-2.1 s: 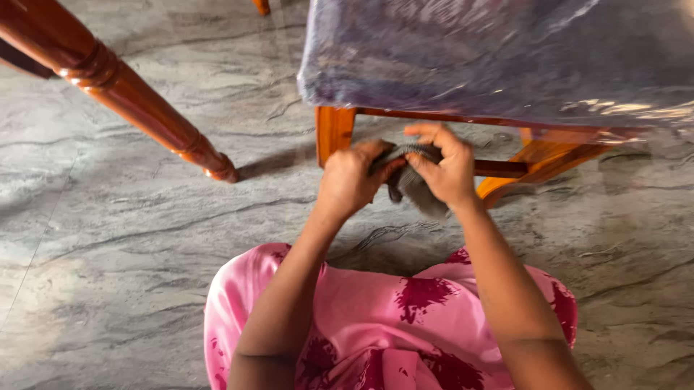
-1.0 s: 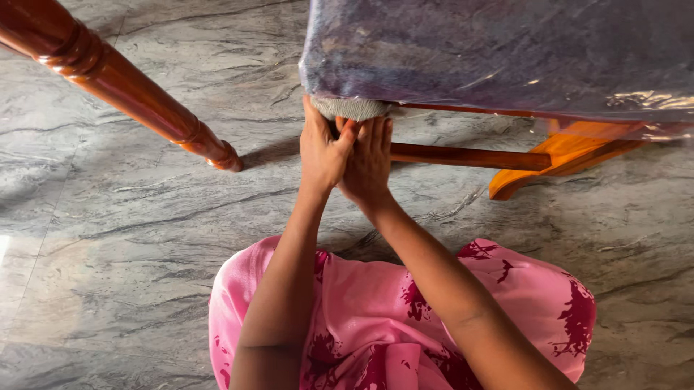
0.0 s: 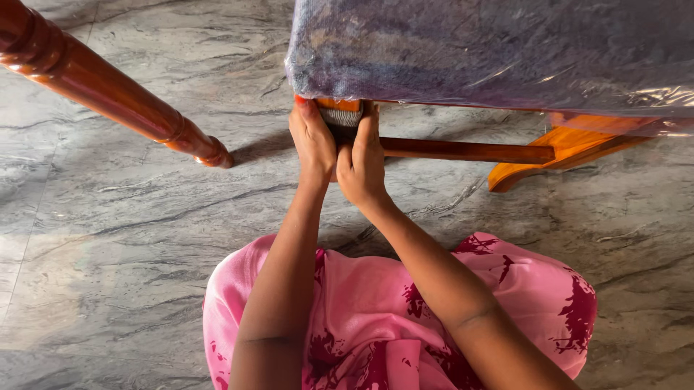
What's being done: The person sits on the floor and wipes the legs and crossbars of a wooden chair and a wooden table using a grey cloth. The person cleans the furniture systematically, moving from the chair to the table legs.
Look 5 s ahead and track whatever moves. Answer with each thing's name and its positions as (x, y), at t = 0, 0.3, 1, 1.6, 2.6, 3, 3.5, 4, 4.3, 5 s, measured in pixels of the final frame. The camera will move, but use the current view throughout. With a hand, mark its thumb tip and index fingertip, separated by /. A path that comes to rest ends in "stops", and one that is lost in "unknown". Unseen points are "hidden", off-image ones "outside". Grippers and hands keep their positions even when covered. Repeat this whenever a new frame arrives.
grey cloth: (342, 120) (333, 146) (334, 144) (335, 120) (429, 161) (405, 163) (440, 172) (612, 154) (637, 139) (605, 132)
left hand: (300, 98)/(324, 93) (296, 132)/(306, 102) (294, 126)/(308, 94) (291, 98)/(315, 89) (420, 172)/(420, 142) (377, 132)/(375, 126) (358, 114)/(341, 94) (389, 132)/(344, 88) (431, 148)/(428, 108) (435, 159)/(444, 120)
right hand: (350, 141)/(368, 95) (343, 159)/(350, 125) (348, 154)/(362, 112) (346, 143)/(360, 89) (431, 171)/(432, 130) (438, 189)/(447, 131) (462, 147)/(449, 140) (568, 111)/(596, 133) (590, 109)/(659, 117) (608, 103)/outside

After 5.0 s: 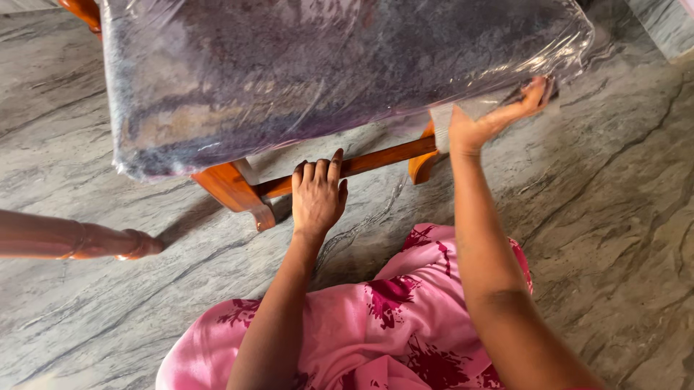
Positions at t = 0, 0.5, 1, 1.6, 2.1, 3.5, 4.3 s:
grey cloth: (472, 114) (461, 117) (434, 143) (458, 119) (438, 138) (264, 159) (239, 166)
left hand: (344, 182)/(337, 147) (343, 180)/(338, 145) (341, 180)/(337, 148) (340, 179)/(337, 148) (342, 182)/(336, 149) (206, 208)/(160, 195) (192, 167)/(142, 144)
right hand: (466, 89)/(530, 85) (456, 97)/(513, 86) (427, 126)/(476, 119) (451, 102)/(517, 87) (444, 116)/(470, 112) (241, 148)/(248, 126) (222, 169)/(218, 144)

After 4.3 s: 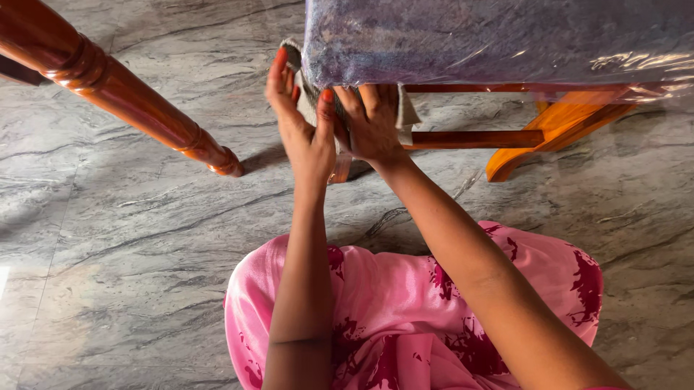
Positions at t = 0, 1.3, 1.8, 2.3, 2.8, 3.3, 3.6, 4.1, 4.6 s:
grey cloth: (347, 110) (463, 136) (408, 148) (454, 141) (415, 98) (520, 104) (639, 116) (531, 128) (526, 131)
left hand: (322, 93)/(284, 61) (335, 132)/(301, 113) (345, 128)/(314, 106) (369, 140)/(311, 117) (365, 141)/(319, 106) (353, 138)/(308, 101) (366, 154)/(330, 119) (428, 150)/(423, 115) (426, 151)/(422, 116)
right hand: (330, 111)/(337, 84) (479, 142)/(477, 124) (361, 153)/(370, 138) (466, 145)/(473, 127) (366, 119)/(370, 104) (457, 106)/(482, 83) (572, 97)/(631, 86) (561, 126)/(599, 134) (560, 143)/(577, 135)

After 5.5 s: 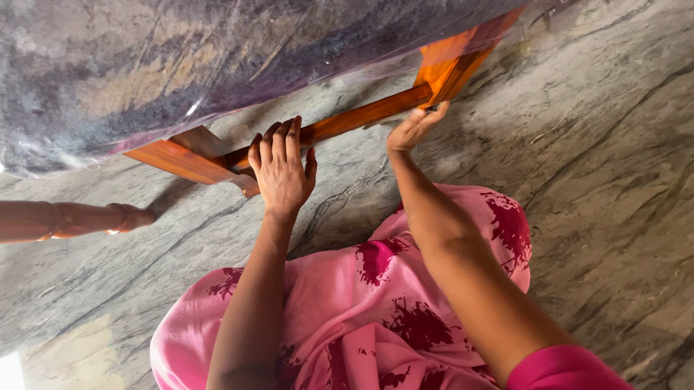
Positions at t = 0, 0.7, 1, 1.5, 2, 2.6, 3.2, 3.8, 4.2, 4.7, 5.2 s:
grey cloth: (410, 117) (418, 110) (417, 129) (336, 146) (298, 191) (292, 218) (256, 217) (228, 195) (256, 189) (241, 188) (258, 198)
left hand: (311, 149)/(294, 116) (309, 149)/(294, 118) (311, 149)/(296, 117) (319, 180)/(317, 171) (271, 173)/(273, 169) (237, 215)/(241, 198) (217, 216)/(213, 201) (191, 205)/(161, 200) (231, 187)/(239, 176) (201, 186)/(210, 165) (223, 188)/(237, 181)
right hand: (414, 105)/(450, 98) (408, 92)/(444, 93) (399, 122)/(430, 117) (337, 156)/(346, 140) (305, 179)/(290, 169) (304, 208)/(301, 200) (264, 194)/(268, 180) (255, 184)/(258, 162) (257, 180)/(254, 179) (249, 191)/(242, 173) (258, 201)/(253, 177)

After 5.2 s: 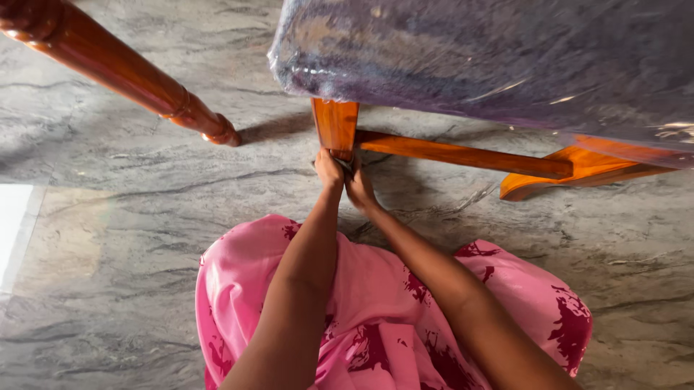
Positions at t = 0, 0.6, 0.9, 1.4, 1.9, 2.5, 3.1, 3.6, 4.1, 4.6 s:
grey cloth: (344, 165) (345, 135) (359, 106) (370, 99) (523, 128) (355, 97) (346, 117) (314, 57) (357, 104) (353, 108)
left hand: (320, 139)/(332, 139) (302, 93)/(297, 48) (300, 89)/(282, 16) (286, 81)/(316, 51) (316, 92)/(336, 65) (284, 74)/(337, 50) (251, 65)/(275, 42) (264, 69)/(288, 47) (323, 74)/(329, 53) (322, 74)/(339, 58)
right hand: (343, 167)/(350, 143) (349, 172)/(365, 140) (340, 153)/(356, 95) (350, 103)/(379, 67) (572, 113)/(644, 103) (339, 95)/(385, 71) (335, 125)/(324, 110) (309, 68)/(322, 40) (335, 129)/(358, 99) (327, 108)/(371, 64)

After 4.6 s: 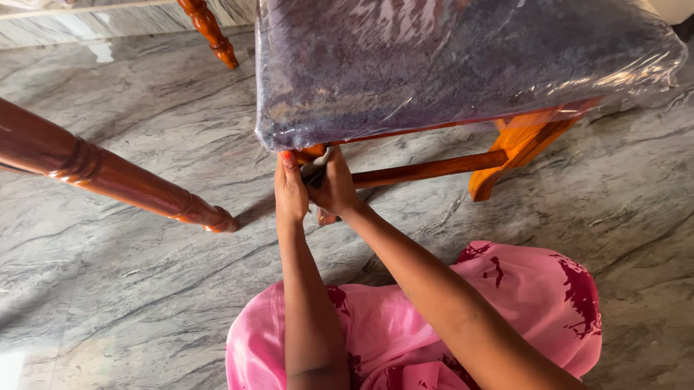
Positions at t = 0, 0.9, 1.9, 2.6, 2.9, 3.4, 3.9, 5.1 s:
grey cloth: (316, 171) (472, 174) (451, 157) (375, 172) (400, 177) (408, 181) (399, 196) (567, 138)
left hand: (284, 155)/(294, 139) (339, 165)/(293, 153) (393, 182)/(381, 150) (400, 192)/(393, 165) (386, 178)/(395, 169) (398, 169)/(400, 166) (400, 161)/(392, 156) (306, 165)/(269, 151)
right hand: (295, 177)/(319, 136) (476, 171)/(487, 154) (457, 148)/(460, 138) (386, 172)/(388, 151) (409, 168)/(410, 163) (420, 178)/(417, 155) (405, 218)/(393, 187) (542, 133)/(579, 143)

